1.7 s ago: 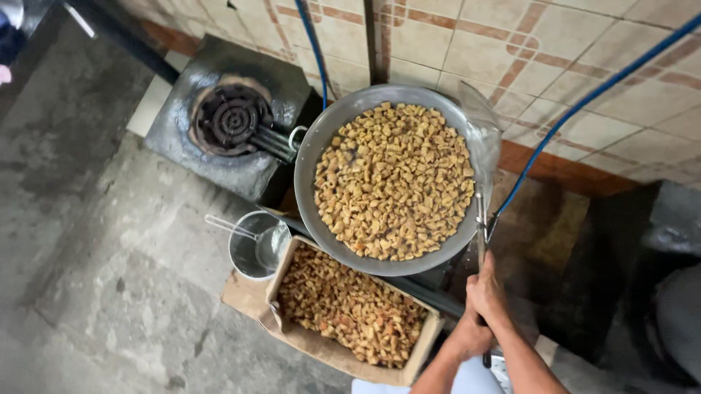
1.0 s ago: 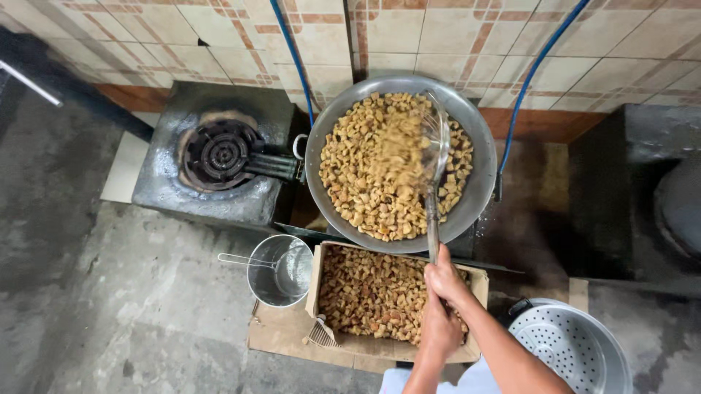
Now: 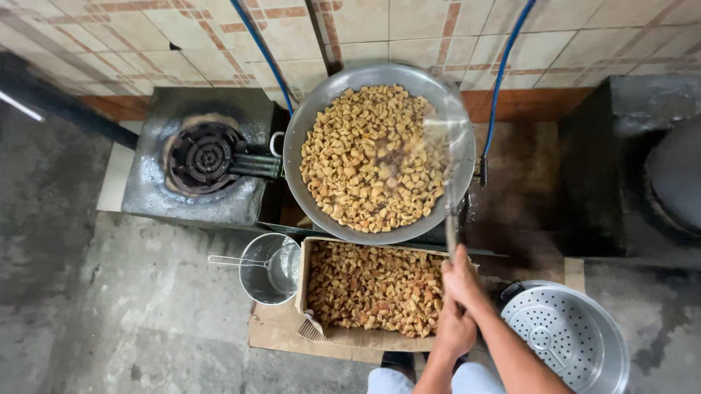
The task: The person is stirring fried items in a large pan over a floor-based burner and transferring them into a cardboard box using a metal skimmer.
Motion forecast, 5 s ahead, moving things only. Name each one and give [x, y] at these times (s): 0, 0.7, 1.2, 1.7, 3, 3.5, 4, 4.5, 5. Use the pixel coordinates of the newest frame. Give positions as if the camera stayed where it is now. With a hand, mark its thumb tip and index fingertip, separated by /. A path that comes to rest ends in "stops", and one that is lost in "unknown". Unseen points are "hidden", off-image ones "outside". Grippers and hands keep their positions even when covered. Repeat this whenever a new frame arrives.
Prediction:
long-handled metal wire skimmer: [449, 192] [400, 205] [362, 202] [404, 214] [332, 204] [371, 232] [334, 244] [288, 199] [312, 212]
left hand: [473, 304]/[458, 274] [363, 325]/[363, 289] [339, 324]/[328, 292] [375, 345]/[372, 309] [260, 301]/[265, 263] [294, 328]/[305, 299] [239, 293]/[248, 286] [174, 241]/[200, 216] [217, 263]/[239, 237]
right hand: [447, 262]/[461, 246] [368, 274]/[381, 262] [333, 278]/[338, 274] [378, 292]/[396, 284] [284, 262]/[295, 257] [317, 285]/[338, 287] [268, 264]/[278, 269] [224, 217]/[236, 220] [254, 232]/[259, 234]

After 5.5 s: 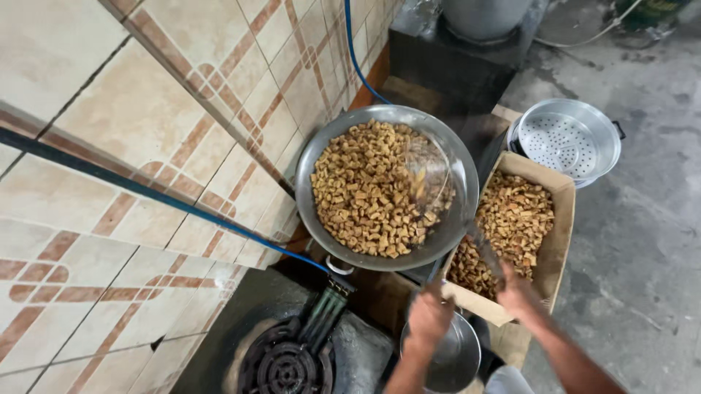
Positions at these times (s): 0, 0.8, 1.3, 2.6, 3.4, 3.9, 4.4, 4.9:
long-handled metal wire skimmer: [451, 208] [464, 188] [462, 199] [459, 125] [452, 158] [446, 131] [447, 125] [392, 84]
left hand: [452, 298]/[438, 273] [459, 255]/[430, 237] [482, 283]/[452, 266] [526, 201]/[493, 197] [534, 198]/[499, 194] [538, 151]/[505, 153] [538, 151]/[507, 152] [522, 134]/[494, 137]
right hand: [498, 282]/[500, 261] [526, 227]/[516, 204] [530, 236]/[517, 212] [497, 126]/[484, 124] [511, 151]/[496, 144] [501, 119]/[486, 116] [517, 123]/[497, 117] [452, 72]/[431, 69]

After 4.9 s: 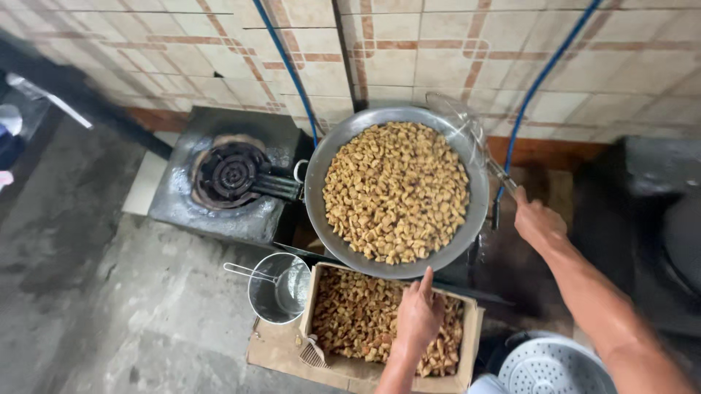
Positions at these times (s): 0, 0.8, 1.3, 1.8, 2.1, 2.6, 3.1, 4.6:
long-handled metal wire skimmer: [480, 151] [449, 199] [444, 179] [441, 110] [440, 154] [470, 171] [444, 155] [444, 183]
left hand: [439, 297]/[427, 268] [441, 298]/[420, 271] [451, 279]/[428, 258] [468, 264]/[442, 241] [467, 272]/[442, 251] [460, 272]/[437, 249] [463, 266]/[436, 248] [484, 251]/[457, 231]
right hand: [526, 212]/[522, 188] [514, 246]/[505, 221] [499, 203]/[491, 191] [509, 123]/[500, 119] [492, 165]/[479, 160] [553, 199]/[541, 181] [498, 168]/[492, 158] [501, 198]/[492, 183]

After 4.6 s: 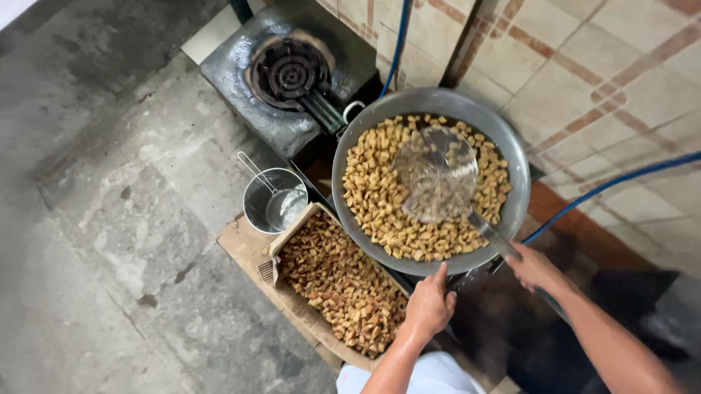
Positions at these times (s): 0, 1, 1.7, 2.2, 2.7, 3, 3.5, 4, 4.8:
long-handled metal wire skimmer: [464, 210] [472, 262] [411, 222] [429, 244] [468, 278] [412, 271] [385, 235] [386, 249] [358, 243]
left hand: [453, 295]/[442, 262] [440, 362]/[433, 325] [365, 339]/[356, 297] [385, 345]/[382, 312] [393, 382]/[402, 351] [331, 342]/[348, 313] [270, 326]/[298, 292] [300, 328]/[320, 294] [260, 321]/[280, 290]
right hand: [506, 259]/[508, 239] [435, 312]/[451, 309] [363, 290]/[372, 287] [387, 303]/[390, 303] [407, 326]/[420, 329] [351, 299]/[356, 303] [309, 280]/[314, 281] [328, 288]/[330, 289] [294, 274]/[290, 277]

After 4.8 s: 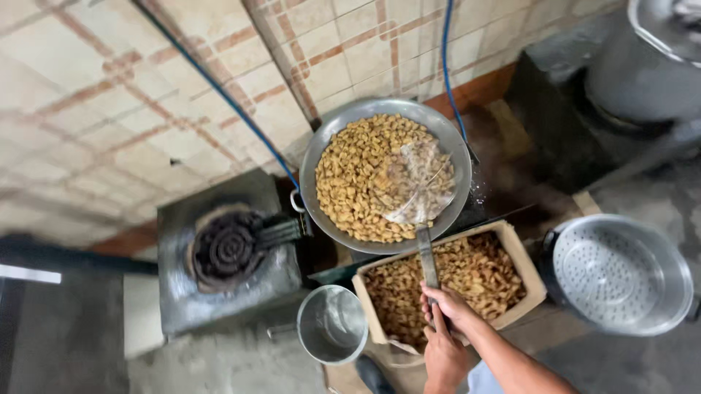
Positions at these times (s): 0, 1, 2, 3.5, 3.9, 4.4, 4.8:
long-handled metal wire skimmer: [422, 219] [421, 229] [401, 193] [331, 191] [343, 211] [365, 225] [394, 227]
left hand: [453, 339]/[431, 307] [442, 356]/[429, 311] [336, 246]/[340, 220] [295, 257]/[291, 224] [306, 264]/[301, 230] [334, 262]/[332, 230] [352, 266]/[348, 232]
right hand: [421, 288]/[422, 296] [428, 285]/[439, 273] [406, 248]/[417, 238] [348, 239]/[357, 222] [354, 256]/[367, 239] [381, 273]/[389, 258] [419, 299]/[428, 282]

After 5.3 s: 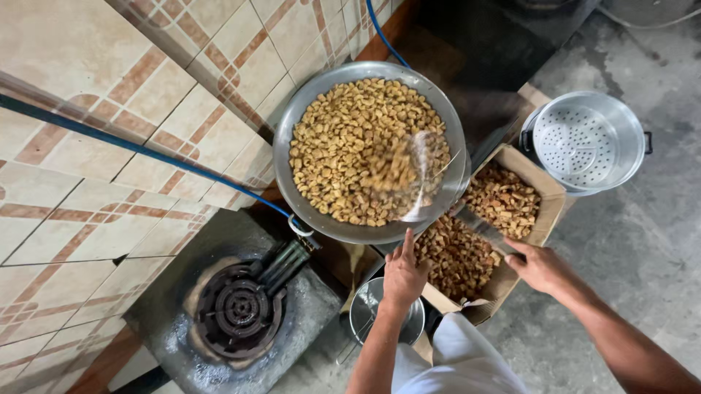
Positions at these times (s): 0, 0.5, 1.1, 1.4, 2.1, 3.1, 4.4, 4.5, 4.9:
long-handled metal wire skimmer: [447, 201] [437, 189] [419, 163] [391, 155] [363, 188] [378, 201] [432, 185] [427, 174] [402, 174]
left hand: [427, 264]/[405, 231] [428, 243]/[408, 211] [408, 240]/[387, 207] [395, 236]/[375, 204] [373, 263]/[348, 233] [393, 262]/[371, 231] [412, 263]/[388, 228] [406, 262]/[383, 228] [397, 262]/[371, 227]
right hand: [509, 260]/[507, 241] [476, 237]/[478, 221] [451, 209]/[448, 195] [418, 196]/[414, 186] [407, 227]/[406, 212] [427, 229]/[425, 213] [482, 236]/[483, 219] [470, 225]/[472, 209] [433, 216]/[435, 203]

